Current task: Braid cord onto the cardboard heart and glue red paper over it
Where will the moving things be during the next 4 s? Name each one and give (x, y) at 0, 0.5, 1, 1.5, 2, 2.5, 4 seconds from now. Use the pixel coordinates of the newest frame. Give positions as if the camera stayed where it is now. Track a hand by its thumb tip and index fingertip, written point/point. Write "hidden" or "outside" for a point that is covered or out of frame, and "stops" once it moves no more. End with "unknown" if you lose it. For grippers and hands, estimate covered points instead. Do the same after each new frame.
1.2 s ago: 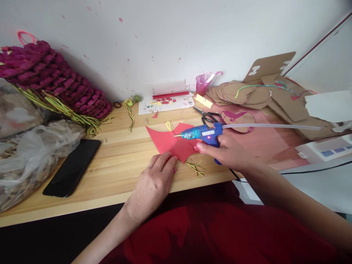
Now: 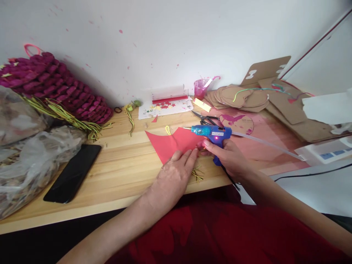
blue hot glue gun: (215, 133) (215, 134) (199, 143) (196, 145) (198, 141) (210, 132) (212, 130)
left hand: (183, 167)/(197, 151) (170, 178)/(188, 160) (171, 178)/(184, 162) (166, 178)/(177, 163) (165, 177)/(179, 161) (161, 178)/(175, 165) (175, 164)/(183, 161)
right hand: (202, 141)/(201, 143) (204, 141)/(202, 143) (188, 154)/(190, 159) (185, 156)/(187, 164) (187, 150)/(189, 156) (197, 139)/(196, 141) (201, 135)/(201, 135)

